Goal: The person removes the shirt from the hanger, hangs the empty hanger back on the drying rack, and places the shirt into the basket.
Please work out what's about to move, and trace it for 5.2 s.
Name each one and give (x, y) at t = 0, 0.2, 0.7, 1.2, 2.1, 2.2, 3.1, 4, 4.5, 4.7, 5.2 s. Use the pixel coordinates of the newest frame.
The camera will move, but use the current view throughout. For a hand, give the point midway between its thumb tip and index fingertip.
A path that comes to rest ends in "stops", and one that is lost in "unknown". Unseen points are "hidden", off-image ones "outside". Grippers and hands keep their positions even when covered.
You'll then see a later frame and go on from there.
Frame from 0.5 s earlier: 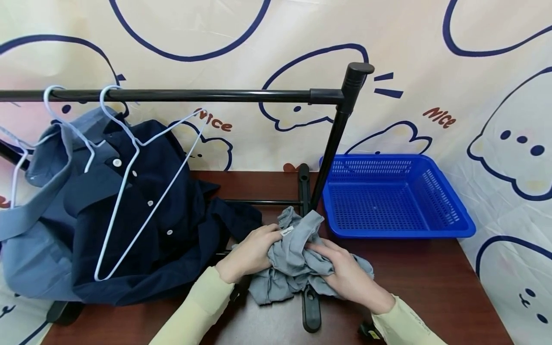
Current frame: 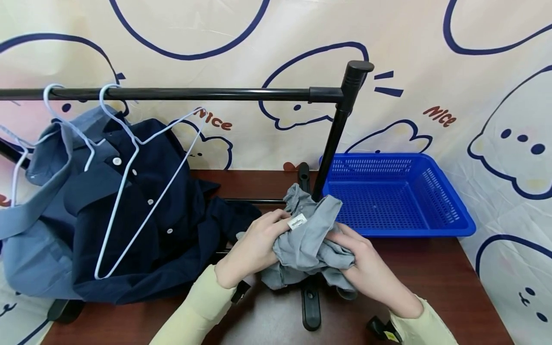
gray shirt: (306, 241) (320, 230) (382, 203) (409, 175) (383, 188) (383, 189) (379, 197) (383, 199) stops
left hand: (289, 233) (301, 227) (352, 210) (378, 183) (358, 191) (359, 191) (365, 208) (375, 195) (382, 200) (375, 201) (334, 208)
right hand: (320, 246) (333, 239) (401, 218) (423, 190) (403, 194) (402, 195) (383, 201) (386, 193) (389, 180) (383, 175) (374, 170)

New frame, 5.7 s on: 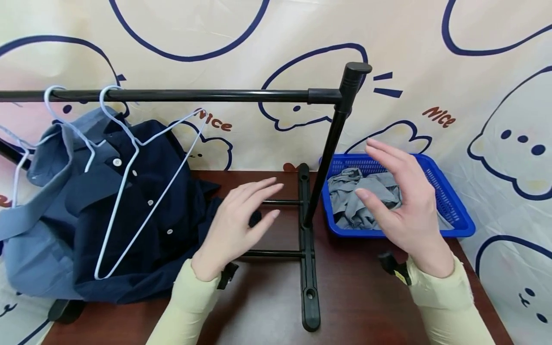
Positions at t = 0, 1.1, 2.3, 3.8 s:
left hand: (273, 198) (224, 195) (116, 186) (81, 201)
right hand: (358, 169) (256, 104) (253, 88) (255, 90)

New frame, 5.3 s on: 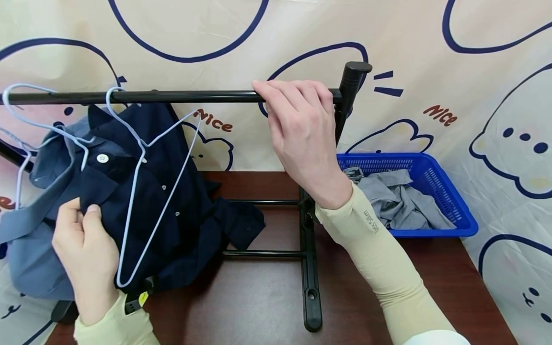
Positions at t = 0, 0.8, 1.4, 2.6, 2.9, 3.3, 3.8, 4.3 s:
navy button-up shirt: (155, 201) (161, 202) (189, 223) (222, 229) (227, 229) (232, 235) (240, 240) (245, 243)
light blue wire hanger: (83, 146) (94, 155) (150, 173) (194, 193) (202, 191) (216, 192) (237, 204) (242, 210)
left hand: (86, 202) (104, 211) (145, 211) (183, 219) (191, 215) (203, 219) (217, 228) (216, 236)
right hand: (255, 90) (255, 91) (254, 90) (252, 92) (250, 95) (262, 117) (271, 176) (278, 213)

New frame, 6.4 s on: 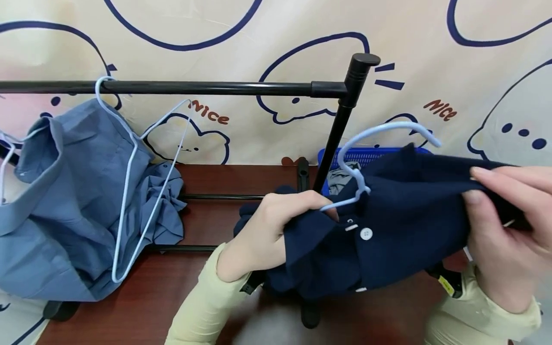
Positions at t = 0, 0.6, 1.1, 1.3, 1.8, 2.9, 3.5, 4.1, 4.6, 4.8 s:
navy button-up shirt: (375, 228) (324, 240) (321, 243) (321, 243) (319, 242) (317, 241) (310, 246) (311, 246) (318, 245) (319, 244)
light blue wire hanger: (360, 194) (321, 203) (317, 204) (318, 204) (326, 202) (333, 192) (356, 209) (360, 212) (370, 208) (371, 207)
left hand: (324, 216) (295, 219) (267, 219) (266, 222) (262, 215) (257, 221) (278, 233) (281, 227) (276, 226) (272, 232)
right hand: (466, 181) (367, 211) (358, 220) (361, 219) (374, 218) (384, 210) (363, 214) (370, 212) (384, 205) (385, 204)

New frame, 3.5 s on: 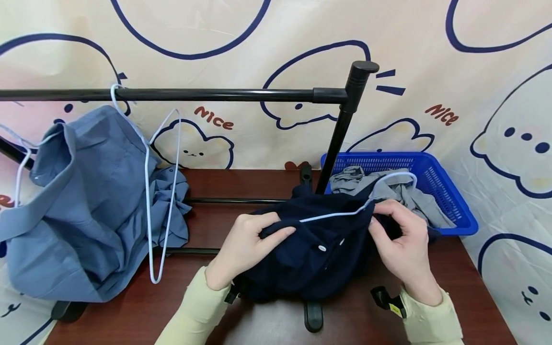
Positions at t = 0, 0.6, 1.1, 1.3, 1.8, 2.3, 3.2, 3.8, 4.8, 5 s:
navy button-up shirt: (312, 247) (314, 247) (320, 246) (322, 246) (326, 245) (324, 245) (328, 245) (334, 237) (328, 243) (328, 243)
light blue wire hanger: (358, 211) (362, 214) (372, 210) (373, 210) (375, 208) (377, 207) (386, 200) (387, 195) (354, 193) (353, 195)
left hand: (281, 234) (284, 229) (279, 228) (276, 234) (275, 226) (268, 224) (271, 224) (284, 229) (292, 224) (279, 213)
right hand: (364, 216) (372, 214) (385, 207) (387, 207) (388, 204) (392, 206) (406, 204) (397, 201) (365, 199) (364, 200)

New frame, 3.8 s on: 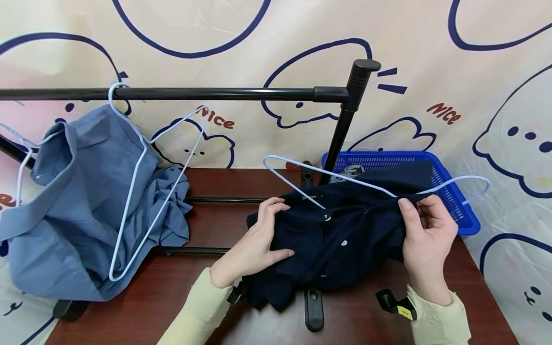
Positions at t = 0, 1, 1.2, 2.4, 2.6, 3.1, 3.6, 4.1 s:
navy button-up shirt: (335, 237) (329, 243) (329, 243) (315, 249) (315, 249) (314, 254) stops
light blue wire hanger: (388, 195) (355, 193) (354, 194) (327, 206) (325, 207) (319, 213) (307, 215) (304, 213)
left hand: (285, 229) (292, 223) (280, 212) (289, 200) (295, 205) (305, 215) (293, 218) (298, 215)
right hand: (399, 201) (366, 199) (365, 199) (332, 210) (330, 212) (325, 216) (329, 223) (325, 223)

